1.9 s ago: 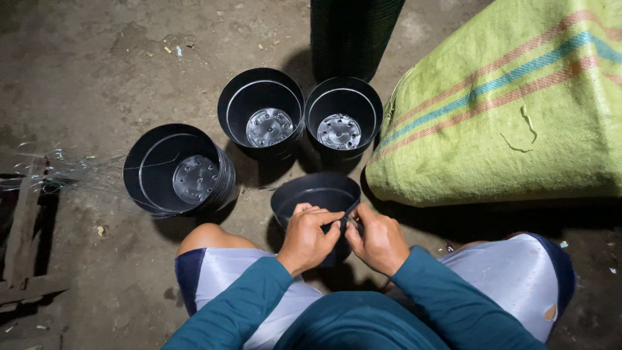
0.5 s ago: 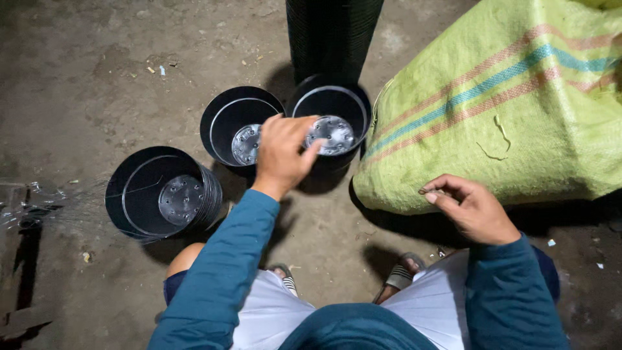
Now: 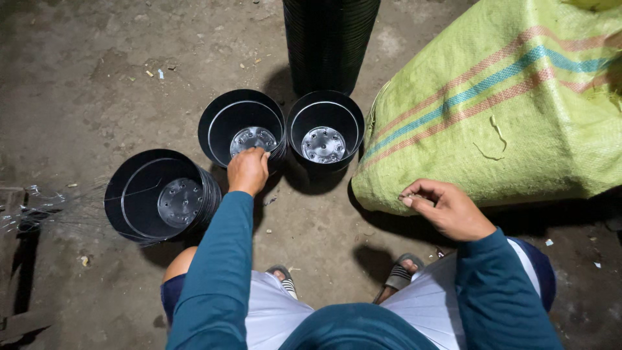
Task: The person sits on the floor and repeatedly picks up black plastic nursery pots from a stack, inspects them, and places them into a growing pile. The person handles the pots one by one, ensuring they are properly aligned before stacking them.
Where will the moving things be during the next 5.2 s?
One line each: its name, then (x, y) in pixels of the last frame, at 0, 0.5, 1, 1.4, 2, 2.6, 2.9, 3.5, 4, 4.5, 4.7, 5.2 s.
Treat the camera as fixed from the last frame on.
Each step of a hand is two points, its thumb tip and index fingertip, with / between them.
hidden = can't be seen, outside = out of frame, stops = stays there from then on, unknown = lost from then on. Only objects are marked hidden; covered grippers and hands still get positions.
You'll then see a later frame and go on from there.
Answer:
black plastic nursery pot: (242, 130) (230, 114) (324, 205) (321, 210) (308, 209) (312, 191) (310, 182) (357, 191) (322, 211) (316, 225) (312, 224) (291, 204)
small metal hand tool: (405, 197) (407, 189) (351, 204) (349, 206) (347, 215) (392, 212) (406, 195) (429, 166) (386, 174) (331, 218) (331, 218) (335, 223)
left hand: (268, 155)/(263, 158) (252, 130)/(246, 125) (328, 203)/(328, 193) (332, 208)/(332, 199) (335, 221)/(337, 213) (325, 218)/(328, 206) (335, 215)/(337, 203) (316, 247)/(323, 239) (322, 217)/(322, 211) (316, 215)/(320, 209) (316, 216)/(320, 210) (325, 225)/(328, 213)
right hand: (407, 202)/(405, 202) (402, 197)/(399, 191) (349, 207)/(351, 197) (347, 211)/(348, 201) (342, 222)/(350, 215) (383, 219)/(377, 211) (378, 191)/(380, 195) (415, 180)/(420, 178) (385, 176)/(387, 178) (331, 223)/(330, 212) (331, 223)/(330, 213) (329, 225)/(334, 219)

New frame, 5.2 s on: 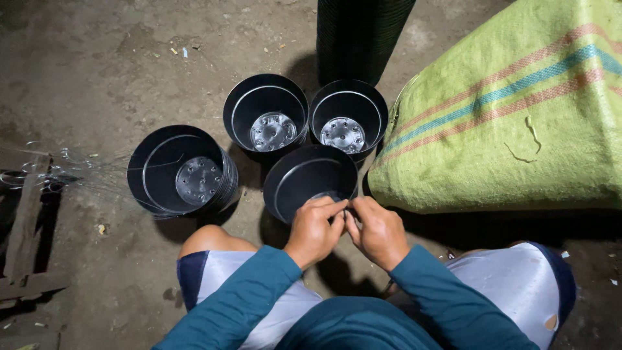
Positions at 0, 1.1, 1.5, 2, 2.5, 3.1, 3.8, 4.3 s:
black plastic nursery pot: (311, 190) (336, 193) (377, 212) (373, 212) (339, 235) (326, 216) (317, 217) (351, 160)
small metal hand tool: (352, 213) (400, 186) (423, 157) (417, 157) (374, 190) (348, 217) (347, 220) (454, 174)
left hand: (342, 214)/(345, 203) (369, 240)/(374, 223) (346, 270)/(351, 247) (345, 271)/(354, 264) (332, 214)/(332, 208) (331, 215)/(332, 207) (339, 228)/(341, 217) (352, 197)/(360, 183)
right hand: (346, 214)/(351, 209) (384, 186)/(398, 197) (407, 168)/(418, 174) (399, 169)/(410, 175) (374, 195)/(374, 186) (344, 221)/(346, 212) (344, 228)/(350, 221) (452, 182)/(446, 177)

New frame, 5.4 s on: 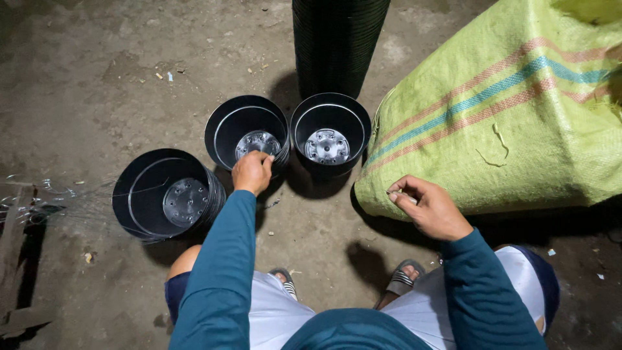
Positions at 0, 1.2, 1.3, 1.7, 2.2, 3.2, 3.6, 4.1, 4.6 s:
black plastic nursery pot: (247, 135) (319, 201) (320, 200) (315, 205) (314, 208) (355, 191) (347, 199) (314, 219) (309, 221)
small metal hand tool: (397, 192) (351, 204) (351, 204) (349, 211) (348, 216) (423, 171) (407, 164) (337, 217) (336, 220)
left hand: (272, 158)/(270, 160) (334, 207)/(335, 196) (334, 207)/(335, 196) (335, 214)/(336, 205) (333, 221)/(336, 213) (325, 250)/(330, 242) (333, 236)/(334, 229) (322, 215)/(323, 209) (324, 219)/(324, 211)
right hand: (391, 197)/(390, 197) (348, 209)/(351, 198) (348, 209)/(350, 199) (346, 219)/(349, 208) (347, 224)/(351, 214) (408, 183)/(410, 173) (404, 166)/(403, 160) (337, 223)/(337, 212) (336, 228)/(335, 216)

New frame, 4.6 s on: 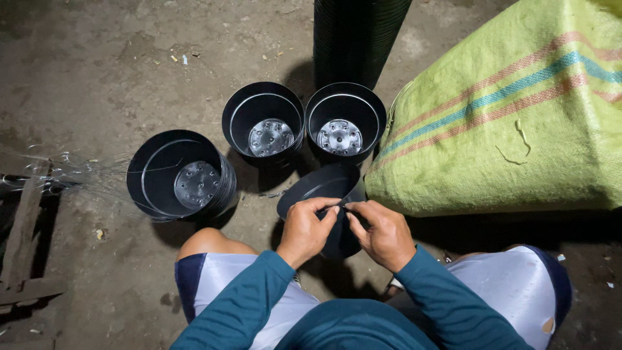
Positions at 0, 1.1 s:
black plastic nursery pot: (325, 208) (341, 195)
small metal hand tool: (350, 210) (403, 190)
left hand: (337, 209)/(337, 201) (373, 245)/(379, 230)
right hand: (349, 218)/(349, 206) (390, 191)/(401, 198)

